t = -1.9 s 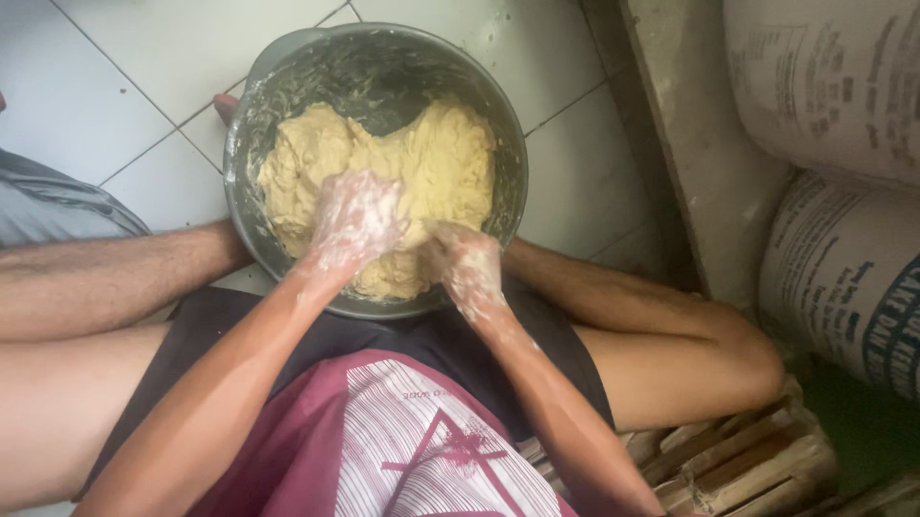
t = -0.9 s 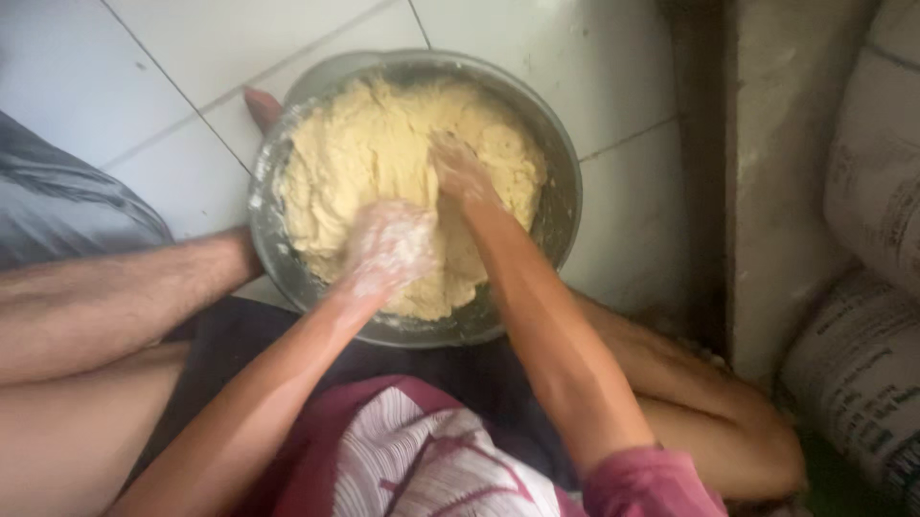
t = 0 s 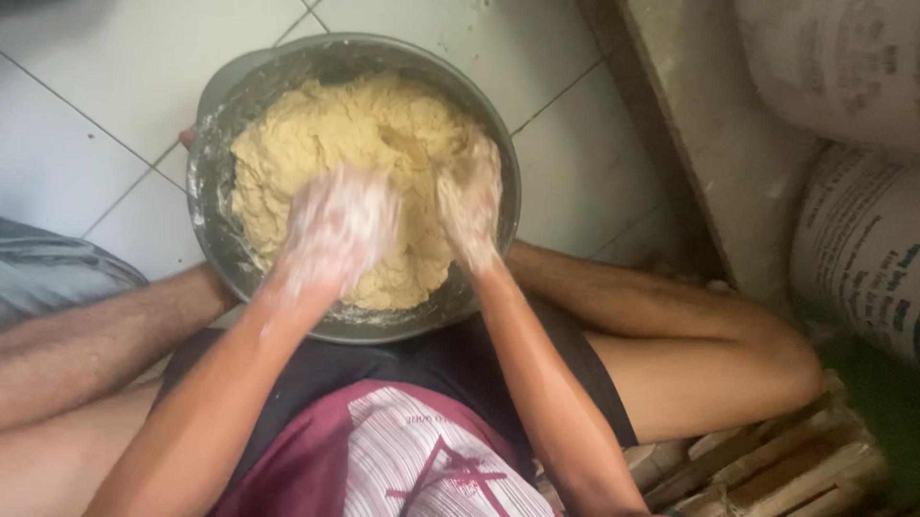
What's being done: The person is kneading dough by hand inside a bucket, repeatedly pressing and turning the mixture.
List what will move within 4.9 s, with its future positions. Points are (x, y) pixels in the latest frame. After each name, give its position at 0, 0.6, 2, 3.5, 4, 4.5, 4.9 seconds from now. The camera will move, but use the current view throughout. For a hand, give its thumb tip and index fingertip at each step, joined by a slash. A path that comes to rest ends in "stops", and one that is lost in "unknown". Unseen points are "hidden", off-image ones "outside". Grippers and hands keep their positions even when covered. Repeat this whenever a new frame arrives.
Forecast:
yellow dough: (356, 190) (363, 194) (363, 198) (360, 188) (363, 191) (370, 199) (380, 219)
left hand: (382, 205)/(372, 192) (357, 98)/(358, 76) (358, 169)/(347, 128) (371, 241)/(364, 229) (353, 90)/(341, 81) (391, 89)/(377, 78) (438, 200)/(416, 164)
right hand: (443, 161)/(475, 125) (402, 113)/(407, 81) (370, 190)/(373, 188) (432, 182)/(444, 160) (403, 106)/(426, 83) (403, 145)/(416, 109) (424, 273)/(433, 239)

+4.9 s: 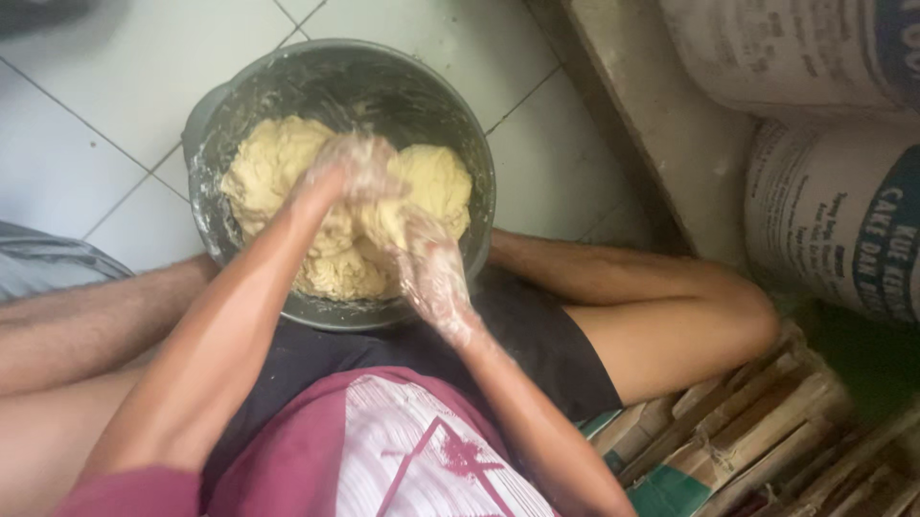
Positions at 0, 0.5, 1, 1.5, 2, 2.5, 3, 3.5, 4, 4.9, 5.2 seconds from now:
yellow dough: (348, 204) (325, 184) (314, 184) (342, 187) (332, 182) (323, 174) (329, 175) (330, 181) (333, 176) (333, 170) (336, 204)
left hand: (405, 187)/(384, 157) (361, 207)/(350, 198) (336, 181)/(302, 177) (388, 189)/(375, 176) (366, 247)/(357, 200) (353, 192)/(363, 167) (320, 195)/(323, 157) (296, 105)/(300, 111) (264, 76)/(287, 83) (300, 75)/(307, 82) (330, 166)/(333, 165)
right hand: (391, 250)/(398, 218) (388, 194)/(392, 186) (348, 142)/(350, 132) (342, 138)/(341, 122) (386, 190)/(386, 169) (381, 212)/(373, 180) (404, 203)/(413, 172) (413, 166)/(433, 145) (411, 100)/(389, 99) (374, 109)/(356, 105) (402, 200)/(386, 156)

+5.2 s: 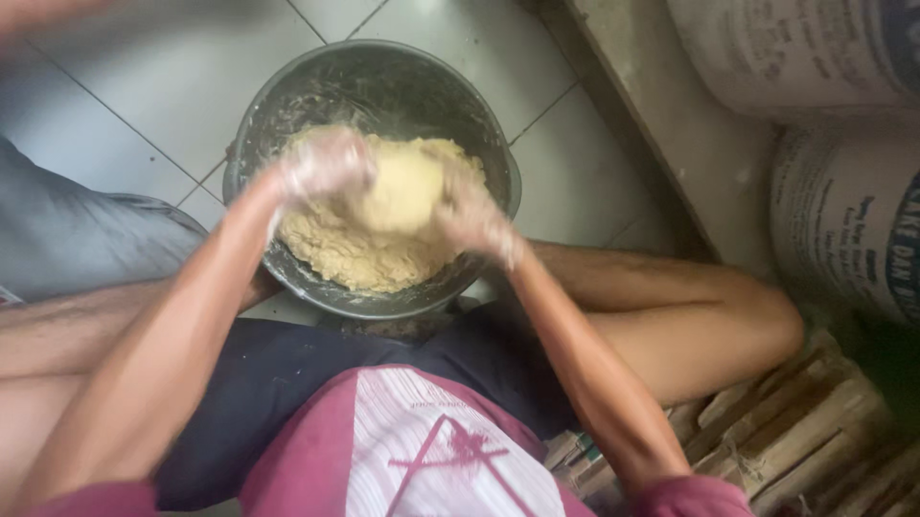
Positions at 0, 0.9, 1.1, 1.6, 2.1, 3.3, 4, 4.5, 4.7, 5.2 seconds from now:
yellow dough: (379, 205) (362, 188) (365, 188) (363, 185) (334, 176) (360, 185) (362, 189) (353, 177) stops
gray-green plastic bucket: (372, 181) (372, 181) (372, 181) (372, 181) (329, 173) (354, 176) stops
left hand: (374, 169)/(377, 168) (380, 201)/(379, 176) (387, 182)/(387, 165) (368, 204)/(372, 187) (362, 153)/(360, 143) (352, 91)/(350, 101) (387, 224)/(369, 228) (396, 176)/(395, 163) (392, 164)/(392, 157) (402, 146)/(401, 149)
right hand: (442, 201)/(427, 158) (387, 198)/(391, 201) (380, 178)/(382, 176) (397, 214)/(386, 196) (426, 211)/(403, 205) (368, 118)/(374, 110) (421, 247)/(440, 248) (385, 174)/(399, 181) (380, 174)/(393, 178) (392, 165)/(404, 159)

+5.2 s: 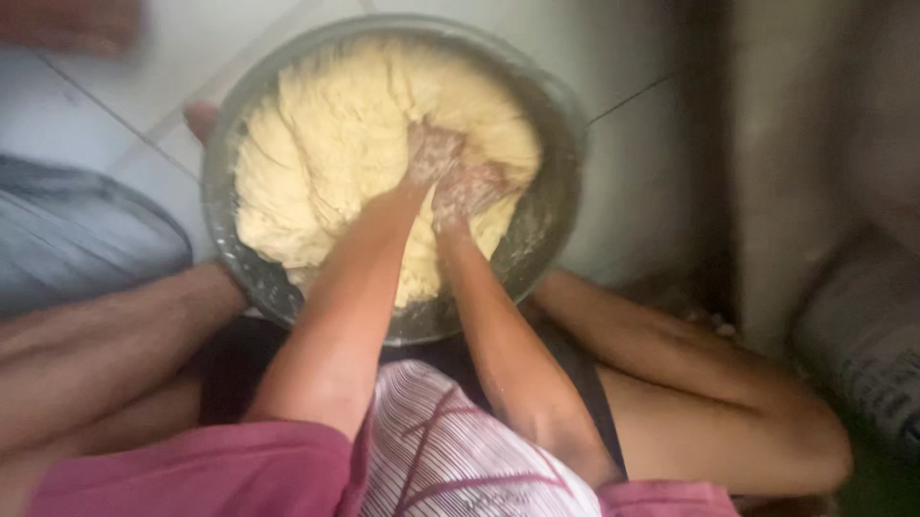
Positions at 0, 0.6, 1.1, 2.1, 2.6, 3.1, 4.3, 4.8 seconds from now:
yellow dough: (382, 165) (383, 174) (386, 188) (405, 190) (420, 225) (395, 168) (392, 168) (370, 161)
gray-green plastic bucket: (392, 180) (392, 180) (388, 183) (409, 198) (409, 198) (409, 198) (409, 198) (374, 165)
left hand: (457, 146)/(453, 145) (451, 189)/(443, 181) (437, 121)/(432, 102) (396, 102)/(390, 86) (430, 279)/(421, 274) (409, 210)/(408, 208) (403, 235)/(398, 225) (446, 78)/(435, 60)
right hand: (439, 163)/(453, 154) (455, 157)/(456, 134) (519, 177)/(522, 164) (468, 141)/(468, 94) (461, 294)/(465, 271) (417, 207)/(429, 212) (443, 252)/(452, 210) (492, 118)/(462, 101)

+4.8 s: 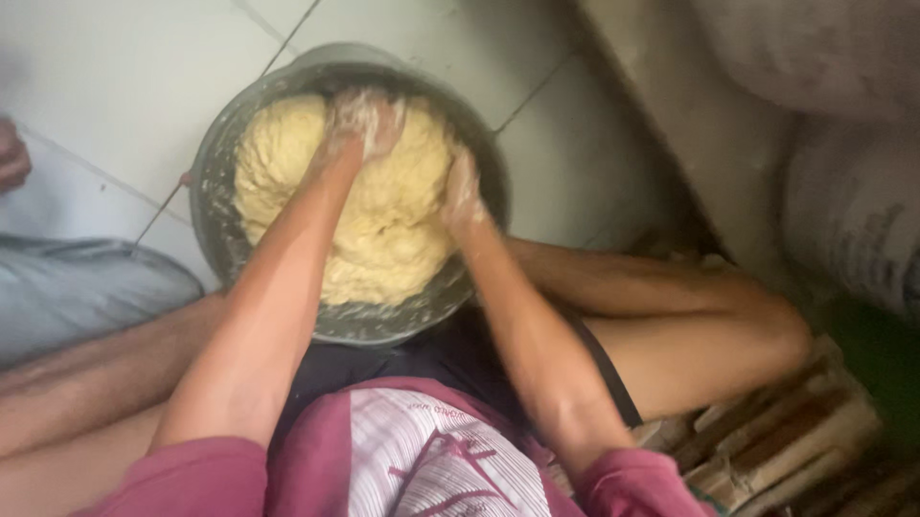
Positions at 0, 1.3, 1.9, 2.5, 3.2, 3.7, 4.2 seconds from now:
yellow dough: (349, 197) (377, 210) (364, 188) (365, 187) (361, 173) (342, 182) (339, 185)
gray-green plastic bucket: (351, 195) (360, 196) (360, 196) (360, 196) (360, 196) (338, 188) (343, 176)
left hand: (396, 110)/(386, 101) (407, 271)/(394, 278) (382, 185)/(363, 192) (395, 174)/(384, 178) (414, 229)/(399, 216) (357, 77)/(341, 75) (326, 57)/(334, 71)
right hand: (446, 135)/(420, 130) (426, 261)/(428, 264) (396, 163)/(405, 180) (406, 160)/(413, 168) (429, 216)/(429, 189) (431, 134)/(429, 128) (381, 97)/(384, 93)

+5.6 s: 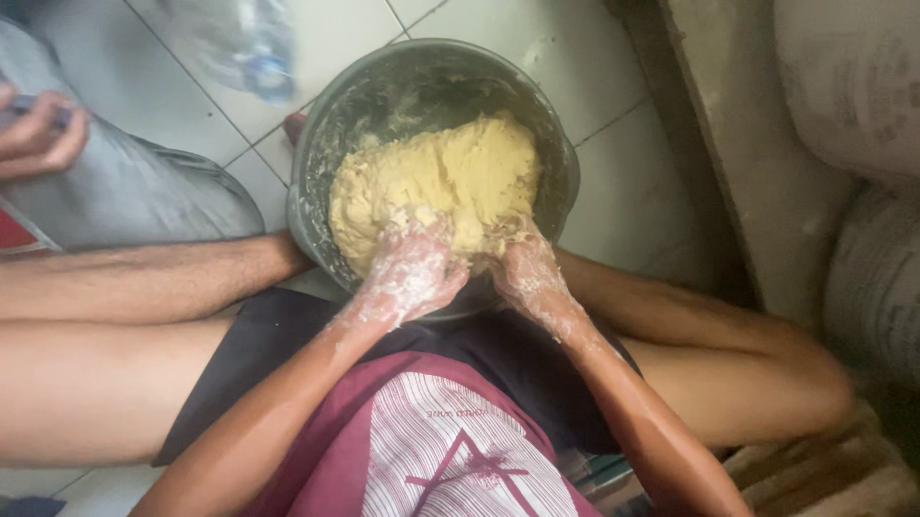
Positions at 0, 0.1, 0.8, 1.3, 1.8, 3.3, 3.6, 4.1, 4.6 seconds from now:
yellow dough: (434, 194) (435, 190) (429, 190) (431, 186) (428, 184) (423, 186) (417, 196) (413, 172) (421, 185)
left hand: (461, 266)/(443, 241) (467, 258)/(455, 250) (462, 252)/(453, 227) (426, 247)/(437, 207) (415, 249)/(415, 235) (419, 214)/(415, 192) (418, 216)/(414, 219) (418, 182)/(418, 170) (414, 198)/(419, 187)
right hand: (496, 259)/(476, 245) (494, 253)/(477, 234) (484, 225)/(487, 212) (487, 220)/(487, 204) (489, 214)/(488, 200) (447, 213)/(450, 217) (432, 195)/(436, 192) (430, 166)/(435, 151) (440, 206)/(447, 174)

